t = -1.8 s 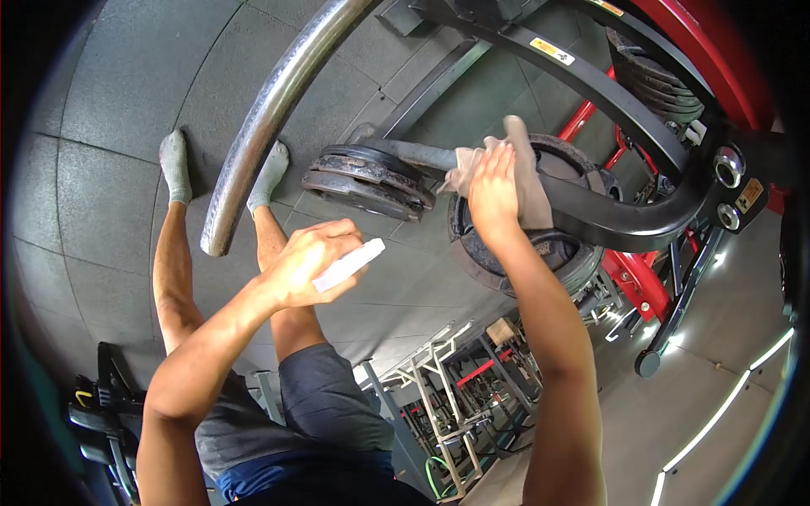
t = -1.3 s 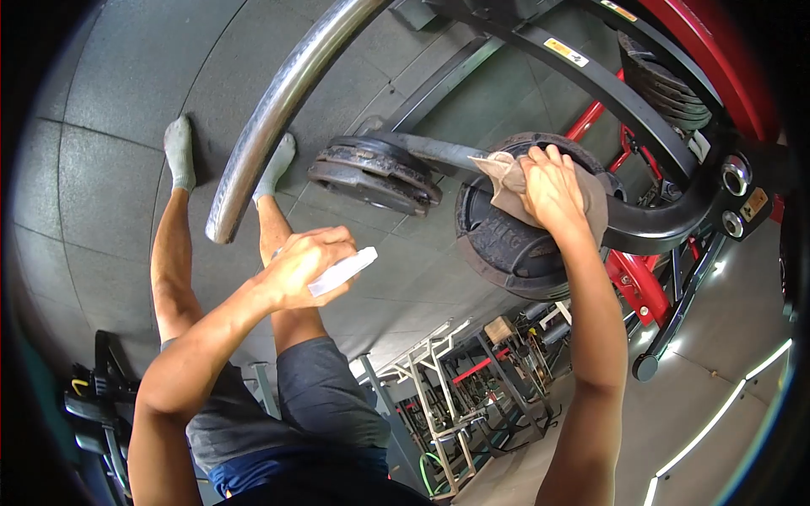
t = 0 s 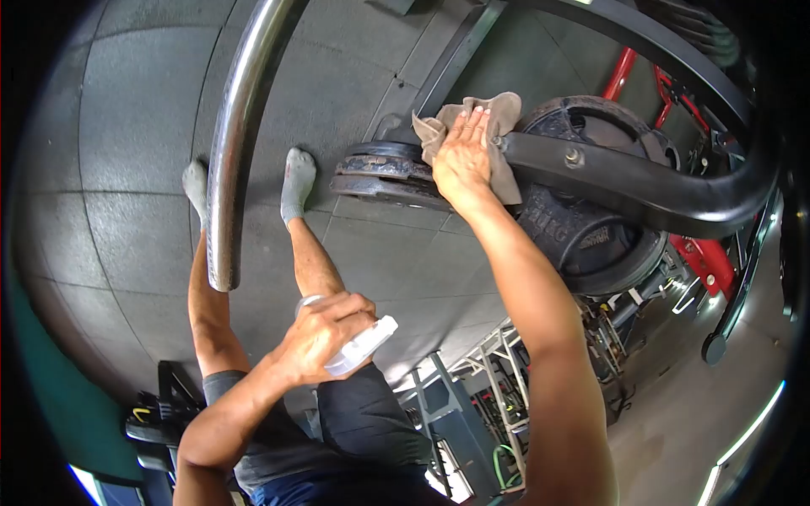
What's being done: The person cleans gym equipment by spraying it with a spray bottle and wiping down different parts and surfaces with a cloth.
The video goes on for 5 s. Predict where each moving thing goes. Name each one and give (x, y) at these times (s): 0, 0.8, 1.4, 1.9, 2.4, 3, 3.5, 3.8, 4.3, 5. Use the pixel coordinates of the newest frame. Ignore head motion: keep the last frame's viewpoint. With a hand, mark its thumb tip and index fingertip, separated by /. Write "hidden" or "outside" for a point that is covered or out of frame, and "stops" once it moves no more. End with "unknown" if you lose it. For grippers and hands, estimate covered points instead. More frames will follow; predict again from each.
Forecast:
clear spray bottle with white nozzle: (344, 342) (303, 383) (315, 410) (299, 483) hidden hidden hidden outside hidden hidden
brown cleaning cloth: (471, 139) (469, 180) (724, 240) (732, 214) (736, 209) (717, 200) (721, 204) (723, 209) (686, 41) (673, 62)
left hand: (366, 351)/(373, 326) (323, 378)/(327, 369) (337, 407)/(345, 397) (321, 469)/(325, 449) unknown
right hand: (452, 140)/(466, 110) (484, 186)/(495, 161) (701, 228)/(738, 233) (732, 197)/(746, 230) (747, 213)/(736, 244) (710, 194)/(726, 249) (705, 197)/(738, 249) (688, 189)/(737, 253) (692, 46)/(704, 62) (682, 53)/(693, 88)

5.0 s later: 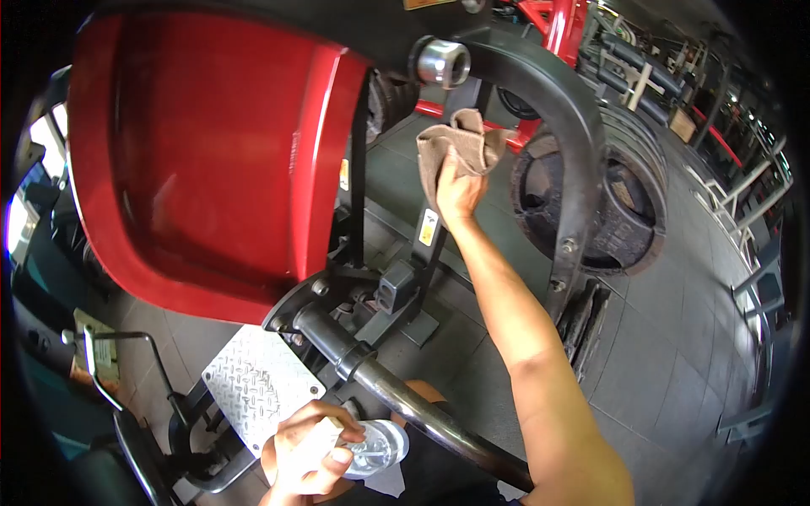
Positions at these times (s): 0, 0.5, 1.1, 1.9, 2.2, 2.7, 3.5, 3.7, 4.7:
clear spray bottle with white nozzle: (357, 448) (370, 453) (326, 456) (345, 451) (344, 460) (347, 456) (362, 456) (355, 456) (361, 446)
brown cleaning cloth: (456, 149) (439, 171) (383, 259) (397, 272) (392, 290) (388, 266) (423, 258) (449, 299) (415, 312)
left hand: (352, 453)/(354, 438) (358, 456)/(358, 453) (336, 465)/(329, 463) (350, 471)/(352, 459) (364, 479)/(360, 467) (353, 474)/(346, 462) (358, 467)/(357, 458) (354, 465)/(353, 455) (369, 469)/(360, 457)
right hand: (443, 142)/(467, 125) (426, 177)/(428, 144) (370, 229)/(382, 243) (374, 296)/(374, 284) (382, 318)/(374, 304) (389, 248)/(404, 267) (425, 287)/(431, 260) (448, 295)/(448, 291) (397, 334)/(402, 322)

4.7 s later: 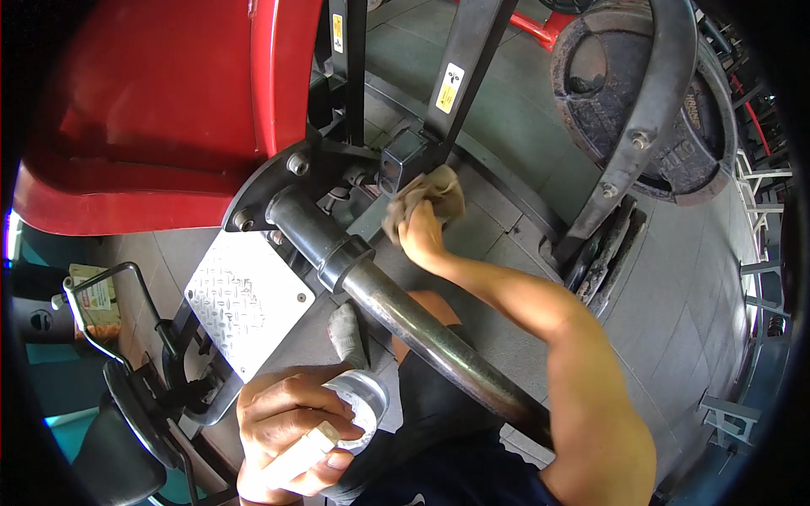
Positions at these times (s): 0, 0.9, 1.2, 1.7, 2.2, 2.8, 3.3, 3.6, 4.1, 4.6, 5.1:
clear spray bottle with white nozzle: (344, 417) (326, 420) (341, 427) (326, 388) (342, 340) (304, 417) (320, 408) (312, 398) (298, 407) (307, 461) (182, 460)
brown cleaning cloth: (425, 200) (390, 217) (417, 198) (381, 219) (392, 243) (322, 282) (403, 206) (368, 306) outside outside hidden
left hand: (355, 466)/(346, 429) (334, 461)/(328, 429) (345, 456)/(341, 432) (340, 372)/(337, 356) (340, 298)/(329, 293) (300, 397)/(296, 396) (314, 387)/(313, 384) (310, 382)/(311, 378) (290, 388)/(292, 387) (289, 444)/(294, 438) (175, 441)/(174, 445)
right hand: (402, 226)/(409, 211) (417, 223)/(402, 200) (427, 213)/(423, 188) (400, 234)/(393, 212) (389, 230)/(386, 202) (331, 294)/(322, 269) (408, 226)/(406, 199) (380, 278)/(374, 262) (240, 56)/outside unknown

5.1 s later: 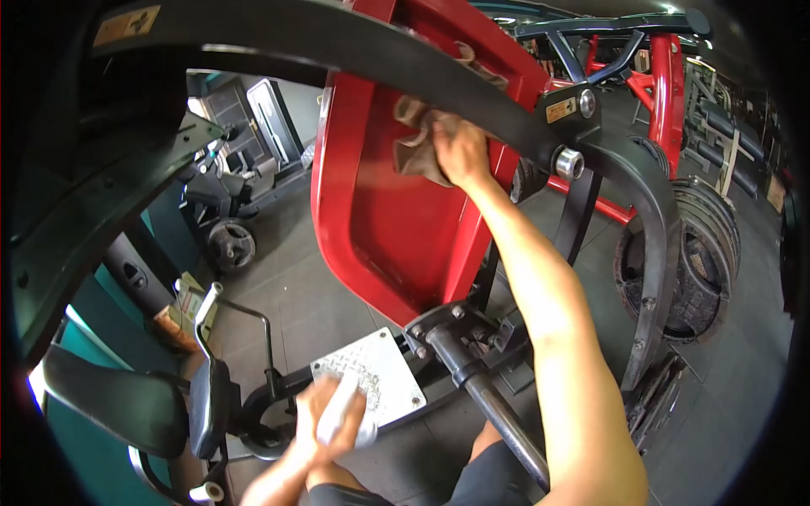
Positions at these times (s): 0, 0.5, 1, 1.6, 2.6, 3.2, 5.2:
clear spray bottle with white nozzle: (351, 412) (406, 200) (400, 408) (337, 485) outside outside outside
brown cleaning cloth: (433, 137) (480, 139) (428, 118) (417, 38) (399, 115) (335, 65) (459, 249)
left hand: (358, 400)/(357, 401) (421, 127)/(404, 138) (413, 375)/(405, 374) (349, 493)/(346, 480) (355, 505)/(355, 499) outside/(354, 500) outside/(377, 494)
right hand: (436, 117)/(448, 100) (474, 132)/(476, 116) (427, 109)/(449, 96) (402, 61)/(408, 34) (385, 112)/(393, 100) (309, 80)/(318, 56) (460, 249)/(468, 218)

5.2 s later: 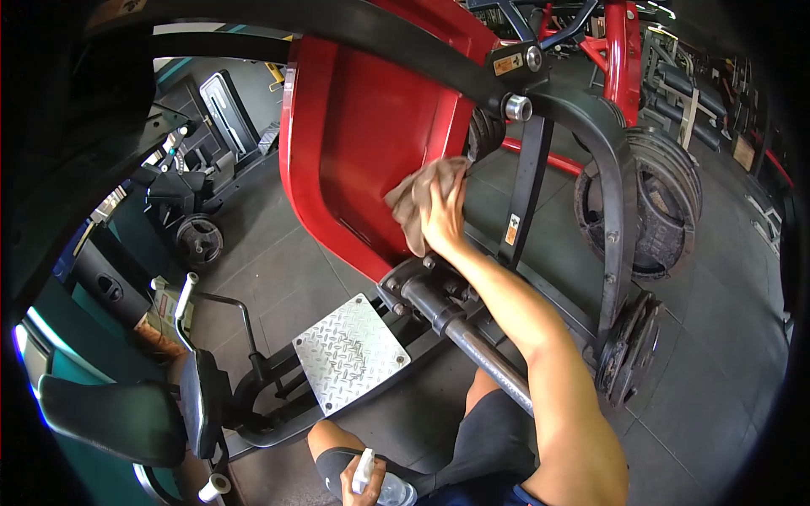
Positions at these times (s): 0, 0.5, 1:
clear spray bottle with white nozzle: (383, 484) (364, 469) (367, 481)
brown cleaning cloth: (423, 200) (436, 122) (313, 110)
left hand: (385, 466)/(379, 454) (388, 488)/(377, 463) (379, 474)/(371, 461)
right hand: (424, 201)/(428, 169) (431, 102)/(464, 69) (294, 112)/(297, 71)

